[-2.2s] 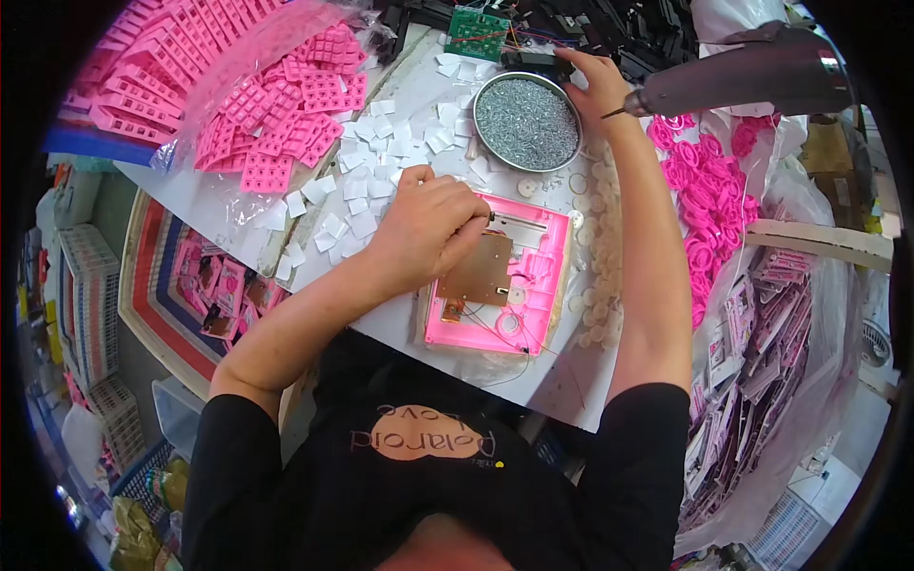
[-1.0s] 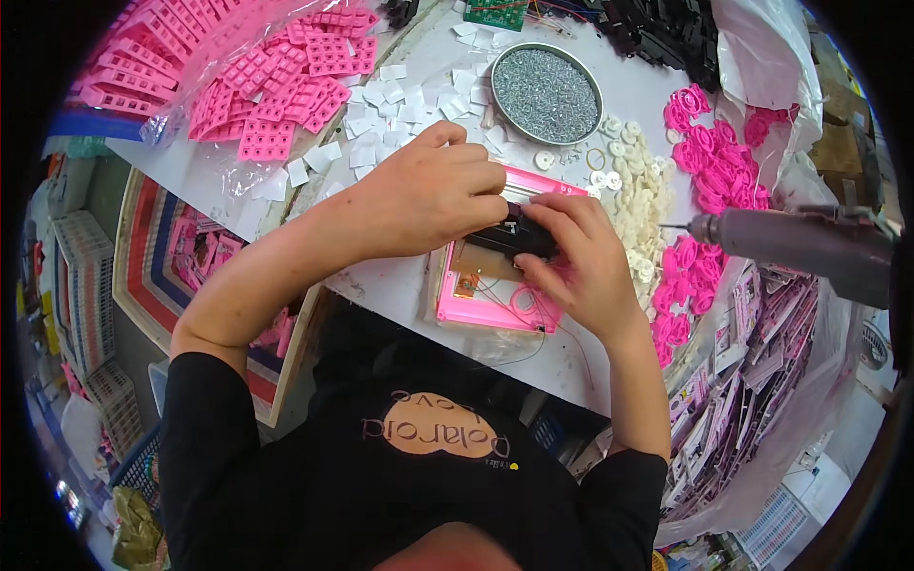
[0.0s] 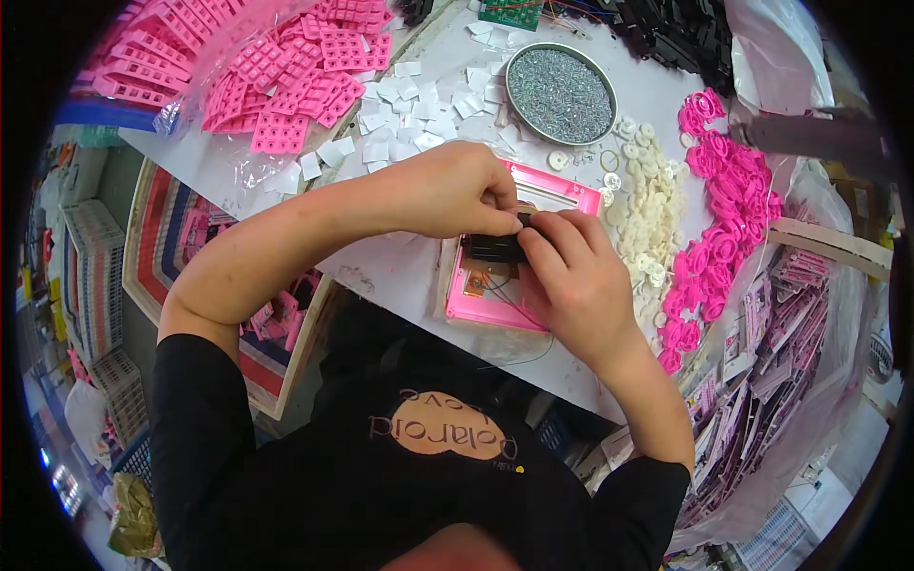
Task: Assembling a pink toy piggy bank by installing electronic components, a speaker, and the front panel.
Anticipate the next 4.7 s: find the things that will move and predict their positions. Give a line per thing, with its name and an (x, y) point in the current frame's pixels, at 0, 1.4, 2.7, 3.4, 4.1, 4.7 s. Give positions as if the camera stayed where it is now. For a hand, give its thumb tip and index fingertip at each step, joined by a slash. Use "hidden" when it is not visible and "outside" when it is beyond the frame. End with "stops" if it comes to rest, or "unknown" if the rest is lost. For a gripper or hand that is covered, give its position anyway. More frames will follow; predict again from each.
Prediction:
black plastic roller mechanism: (503, 246) (520, 240) (524, 239) (531, 239) (525, 239) (534, 239)
gray electric screwdriver: (811, 137) (762, 93) (733, 348) (716, 312) (706, 304) (824, 211)
left hand: (508, 227)/(494, 217) (549, 105)/(549, 100) (499, 264)/(500, 217) (488, 263)/(494, 232) (489, 260)/(511, 218) (489, 256)/(512, 216)
right hand: (530, 270)/(524, 232) (742, 81)/(729, 26) (649, 344)/(684, 268) (599, 283)/(622, 214) (548, 246)/(575, 211) (541, 283)/(547, 192)

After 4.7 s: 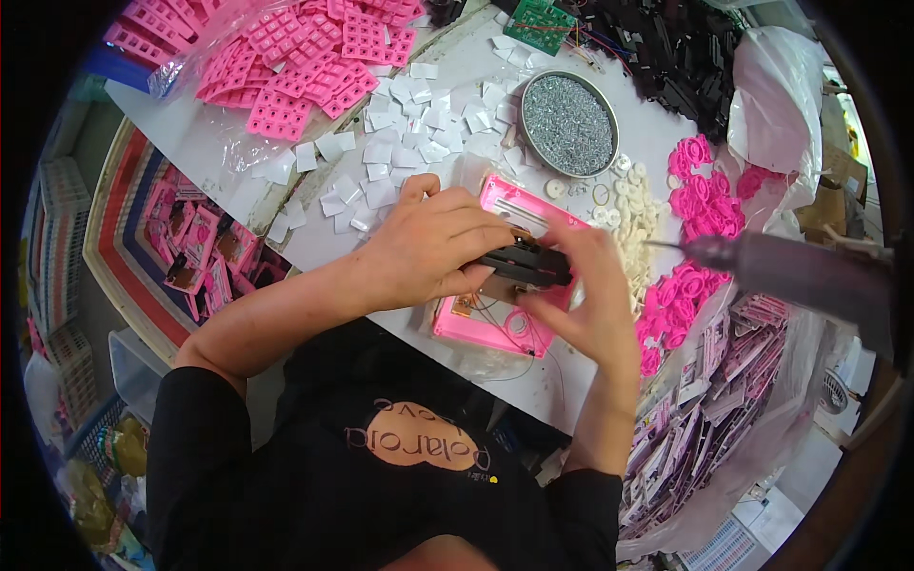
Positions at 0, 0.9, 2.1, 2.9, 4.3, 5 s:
black plastic roller mechanism: (524, 263) (532, 215) (587, 237) (587, 237) hidden hidden
gray electric screwdriver: (800, 274) (800, 274) (768, 218) (744, 362) (751, 162) (751, 162)
left hand: (478, 274)/(510, 239) (480, 272)/(513, 211) (565, 126)/(562, 115) (543, 274)/(551, 264) (224, 287)/(236, 223) (477, 346)/(505, 300)
right hand: (525, 306)/(546, 221) (552, 249)/(554, 201) (721, 179)/(722, 137) (725, 363)/(736, 282) (700, 219)/(704, 218) (533, 277)/(544, 265)

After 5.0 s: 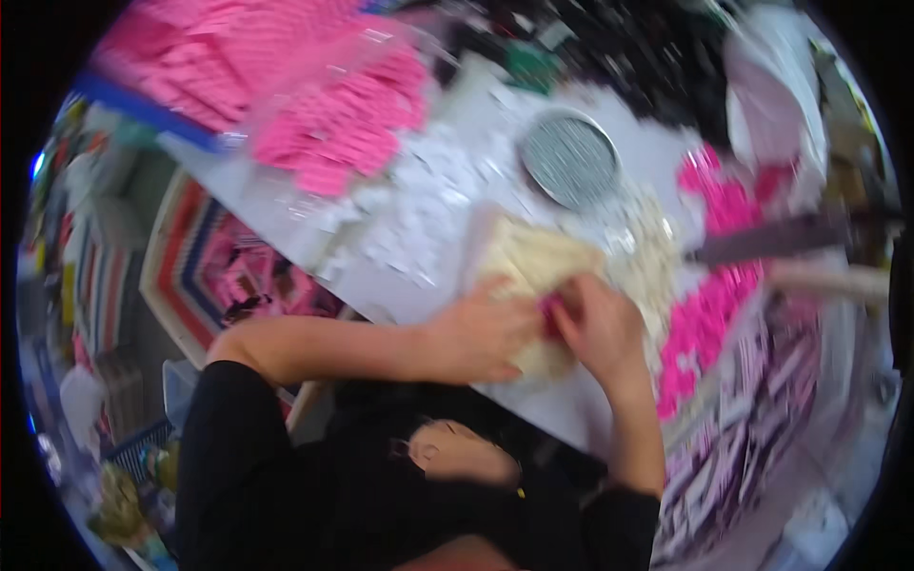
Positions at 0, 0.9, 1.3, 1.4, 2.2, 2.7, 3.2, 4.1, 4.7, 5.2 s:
pink front panel with keypad holes: hidden hidden (304, 11) (389, 116) (533, 289) (545, 296) (544, 300) (528, 308) (518, 285) (528, 270)
Hello Kitty printed card: hidden hidden (754, 354) (752, 357) (518, 293) (515, 289) (508, 297) (501, 314) (498, 297) (510, 283)
right hand: (559, 306)/(569, 295) (550, 322)/(553, 293) (735, 361)/(753, 345) (737, 372)/(753, 354) (523, 374)/(587, 309) (541, 335)/(571, 283) (548, 338)/(571, 284) (529, 347)/(560, 279) (528, 389)/(549, 311) (534, 367)/(562, 306)

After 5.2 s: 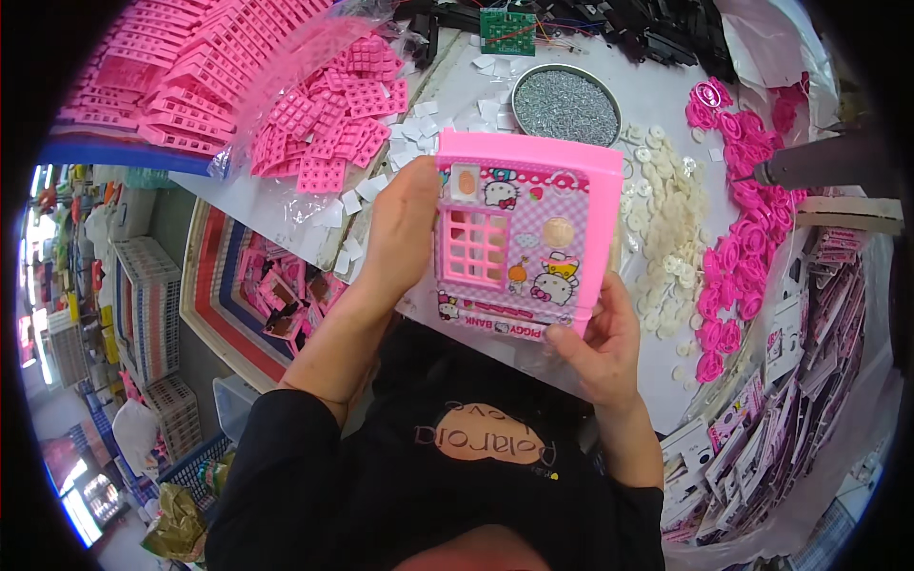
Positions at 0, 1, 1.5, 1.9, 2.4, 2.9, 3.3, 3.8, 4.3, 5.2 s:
gray electric screwdriver: (828, 160) (828, 160) (828, 160) (828, 160) (828, 160) (828, 160) (828, 160) (828, 160) (828, 160) (742, 358)
pink front panel with keypad holes: (523, 231) (539, 266) (546, 260) stops
small white plastic disc: hidden hidden hidden hidden hidden (565, 312) (565, 280) stops
left hand: (435, 174)/(461, 191) (471, 269)/(502, 256) (527, 305)/(554, 279) (525, 302)/(552, 278) (556, 293)/(555, 292) (547, 324)/(543, 311) (533, 318)/(536, 301) (533, 304)/(537, 286) (569, 119)/(559, 115) (566, 318)/(556, 304)
right hand: (551, 333)/(571, 263) (587, 283)/(592, 224) (595, 274)/(601, 230) (637, 189)/(637, 180) (631, 242)/(628, 228) (578, 311)/(582, 297) (575, 279)/(582, 274) (575, 278)/(586, 273) (803, 188)/(809, 124) (672, 376)/(702, 297)

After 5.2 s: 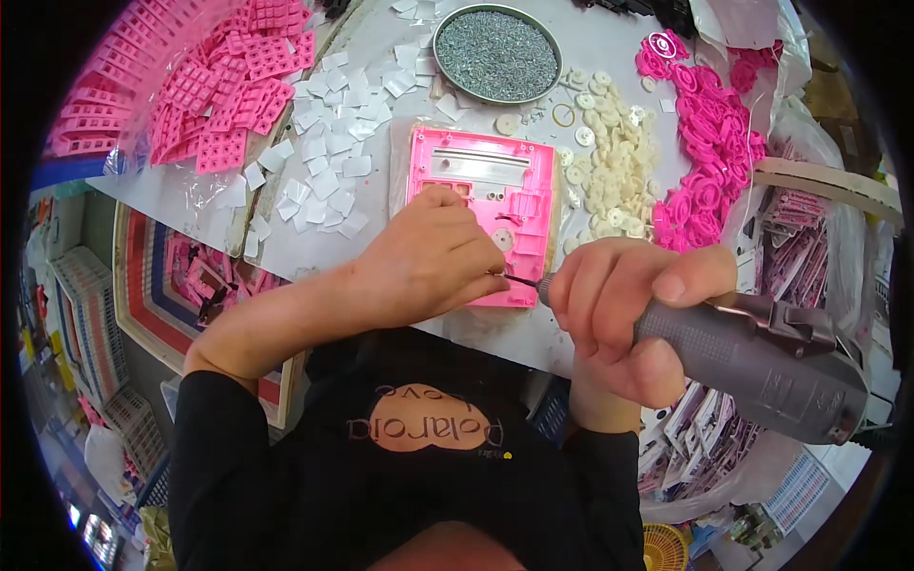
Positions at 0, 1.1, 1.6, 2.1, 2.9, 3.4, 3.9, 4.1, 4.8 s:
gray electric screwdriver: (721, 350) (641, 258) (759, 227) (813, 168) stops
pink keypad button sheet: hidden hidden (302, 42) (414, 179) (431, 214) stops
green and brown circuit board with wires: outside outside outside outside outside outside outside outside (344, 183)
left hand: (500, 283)/(488, 269) (484, 266)/(478, 257) (316, 53)/(301, 51) (378, 188)/(401, 184) (341, 173)/(345, 165) outside outside (429, 54)/(447, 33) (368, 208)/(370, 169)
right hand: (634, 367)/(675, 276) (527, 251)/(546, 212) (685, 223)/(692, 120) (444, 244)/(442, 201) (444, 257)/(448, 181) (410, 311)/(437, 206) (441, 291)/(459, 188) (589, 136)/(513, 95) (451, 181)/(448, 161)

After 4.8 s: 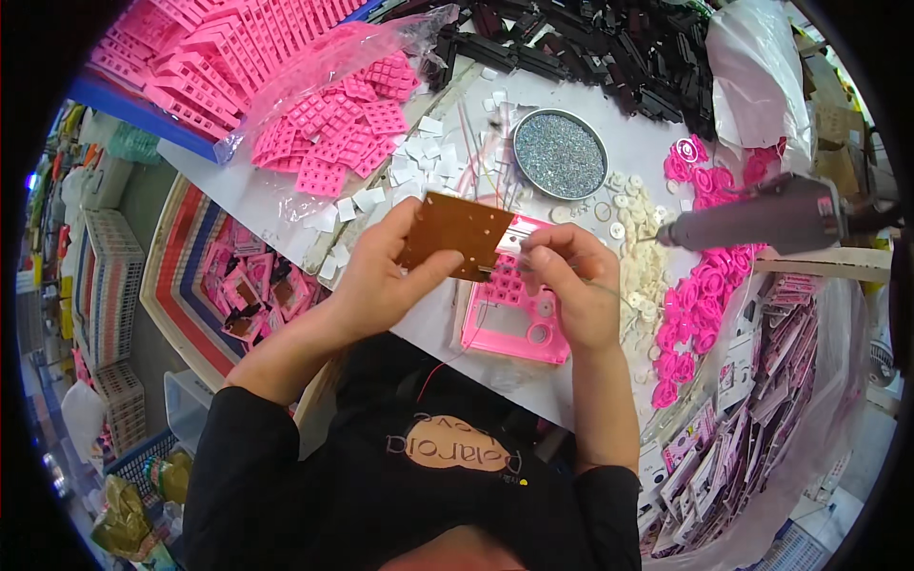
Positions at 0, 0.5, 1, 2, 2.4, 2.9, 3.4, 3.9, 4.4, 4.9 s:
green and brown circuit board with wires: (456, 237) (465, 302) (464, 327) (459, 290) (459, 285) (420, 252) (422, 249) (421, 251) (432, 246) (430, 279)
left hand: (457, 261)/(461, 231) (453, 254)/(483, 261) (439, 277)/(452, 289) (410, 292)/(422, 298) (372, 264)/(384, 232) (416, 273)/(439, 253) (404, 268)/(449, 253) (393, 266)/(437, 261) (404, 261)/(441, 263) (413, 295)/(450, 282)
right hand: (524, 253)/(522, 237) (495, 297)/(500, 218) (494, 320)/(495, 237) (497, 290)/(500, 270) (503, 288)/(506, 275) (535, 259)/(526, 248) (512, 254)/(502, 245) (519, 265)/(506, 250) (503, 348)/(528, 330) (498, 275)/(492, 278)

